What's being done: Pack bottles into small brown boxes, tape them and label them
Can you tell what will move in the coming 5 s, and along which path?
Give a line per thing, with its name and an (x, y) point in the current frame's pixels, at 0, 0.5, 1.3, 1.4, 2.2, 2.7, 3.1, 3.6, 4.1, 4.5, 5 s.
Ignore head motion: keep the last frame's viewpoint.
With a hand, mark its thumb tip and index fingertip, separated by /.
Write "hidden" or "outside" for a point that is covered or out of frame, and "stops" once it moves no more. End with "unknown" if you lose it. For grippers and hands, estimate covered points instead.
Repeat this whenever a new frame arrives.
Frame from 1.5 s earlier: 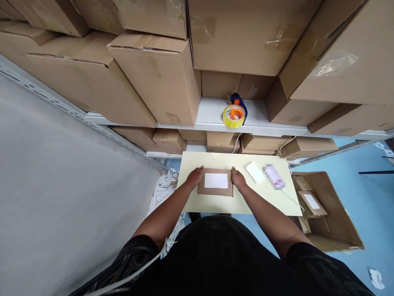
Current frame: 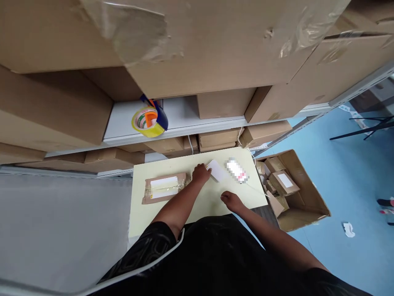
white adhesive label: (216, 170) (217, 169) (215, 168) (216, 168) (215, 165) (212, 167) (208, 162) (191, 156) (195, 168) (146, 202) (142, 206)
left hand: (210, 169)/(205, 168) (209, 167)/(208, 169) (213, 173)/(213, 175) (212, 170)/(212, 172) (221, 182)/(220, 170) (209, 162)/(208, 166) (203, 158)/(200, 160) (186, 156)/(187, 160) (159, 192)/(166, 191) (115, 239)/(125, 233) (113, 243)/(116, 243)
right hand: (221, 197)/(221, 198) (219, 188)/(219, 182) unknown

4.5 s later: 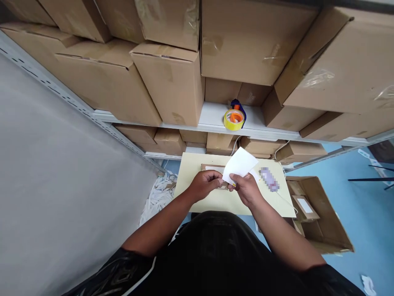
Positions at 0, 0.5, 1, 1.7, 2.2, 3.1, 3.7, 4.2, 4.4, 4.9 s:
small taped brown box: (213, 172) (213, 172) (213, 172) (213, 172) (213, 172) (213, 172) (213, 172) (216, 175) (216, 176) (228, 172)
white adhesive label: (239, 165) (236, 168) (239, 167) (228, 168) (217, 177) (216, 160) (217, 173) (215, 175) (215, 175) (226, 172)
label backing paper: hidden hidden hidden hidden (204, 168) (169, 184) hidden hidden hidden hidden
left hand: (224, 181)/(222, 182) (219, 184)/(216, 187) (222, 179)/(221, 181) (221, 176)/(219, 178) (205, 181)/(205, 183) (165, 188)/(168, 189) (207, 173)/(206, 174) (205, 173)/(202, 168) (204, 174)/(202, 172) (215, 171)/(216, 167)
right hand: (230, 174)/(230, 174) (225, 177)/(225, 177) (230, 173)/(229, 175) (228, 173)/(231, 170) (222, 172)/(220, 176) (220, 171)/(220, 173) (229, 177)/(228, 178) (227, 177)/(226, 177) (230, 177)/(231, 174) (245, 177)/(244, 176)

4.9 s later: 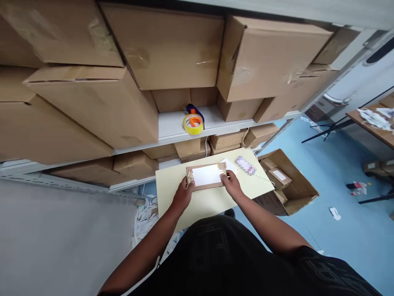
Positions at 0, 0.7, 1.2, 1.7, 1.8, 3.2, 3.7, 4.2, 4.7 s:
small taped brown box: (207, 176) (278, 162) (308, 165) (304, 169) (304, 169) hidden hidden hidden hidden
white adhesive label: (206, 175) (270, 161) (306, 163) (303, 167) (303, 167) hidden hidden hidden hidden
left hand: (193, 181)/(193, 175) (274, 156)/(266, 154) (307, 152)/(301, 148) (282, 157)/(277, 159) (278, 163)/(273, 165) outside outside unknown
right hand: (222, 174)/(222, 174) (301, 168)/(294, 168) (335, 172)/(331, 173) (317, 181)/(311, 182) (312, 179)/(307, 181) outside outside outside outside

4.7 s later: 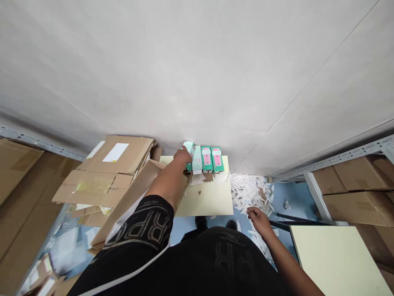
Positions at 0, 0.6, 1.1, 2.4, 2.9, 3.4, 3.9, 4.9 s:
green bottle carton: (188, 150) (220, 172) (267, 216) (355, 283) (358, 275) (361, 283) (353, 276) (353, 277)
pale blue bottle: hidden hidden hidden hidden (393, 292) outside (393, 293) outside
left hand: (191, 164)/(183, 147) (221, 179)/(221, 167) (280, 228)/(277, 222) outside outside outside (392, 294)/outside outside
right hand: (248, 210)/(246, 211) (241, 179)/(233, 180) (278, 236)/(292, 217) (358, 287)/(370, 286) outside outside outside outside

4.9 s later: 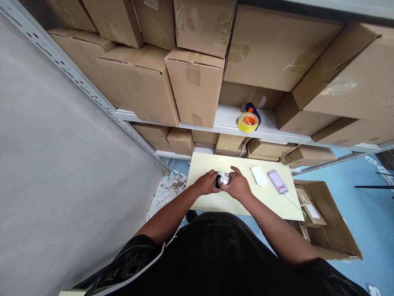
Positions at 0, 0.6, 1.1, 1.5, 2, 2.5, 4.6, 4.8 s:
green bottle carton: (219, 183) (207, 170) (196, 175) (196, 175) (196, 175) (196, 175) (197, 176) (203, 173)
pale blue bottle: (225, 178) (237, 167) (242, 174) (242, 174) (247, 173) (250, 179) (231, 189) (233, 187)
left hand: (220, 192)/(222, 176) (229, 181)/(225, 162) (216, 173)/(219, 177) (241, 190)/(235, 173) (243, 184)/(241, 177) (244, 185)/(243, 181) (186, 169)/(182, 170) (192, 170)/(189, 169)
right hand: (224, 184)/(227, 180) (257, 157)/(255, 161) (247, 165)/(246, 161) (246, 164)/(242, 162) (255, 165)/(251, 160) (257, 170)/(250, 166) (235, 181)/(239, 177) (238, 180)/(242, 174)

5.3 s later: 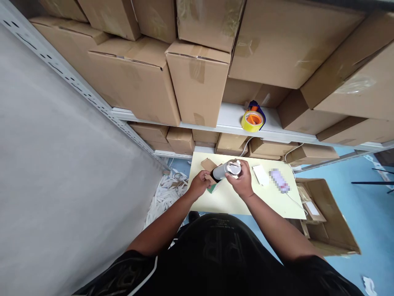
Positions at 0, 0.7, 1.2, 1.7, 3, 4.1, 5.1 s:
tape dispenser with yellow tape roll: (253, 119) (253, 119) (253, 119) (253, 119) (253, 119) (253, 119) (246, 185)
green bottle carton: (211, 179) (217, 181) (219, 182) (219, 185) (210, 168) (206, 156) (206, 156)
pale blue bottle: (225, 170) (224, 183) (221, 185) hidden hidden hidden hidden
left hand: (213, 181)/(210, 174) (212, 188)/(212, 181) (212, 187)/(212, 180) (216, 189)/(218, 175) (211, 177)/(209, 165) (193, 183)/(192, 179) (203, 190)/(204, 187)
right hand: (227, 174)/(234, 161) (224, 191)/(223, 177) (226, 191)/(225, 180) (221, 191)/(224, 183) (213, 181)/(212, 170) (254, 150)/(254, 150) (252, 189)/(252, 188)

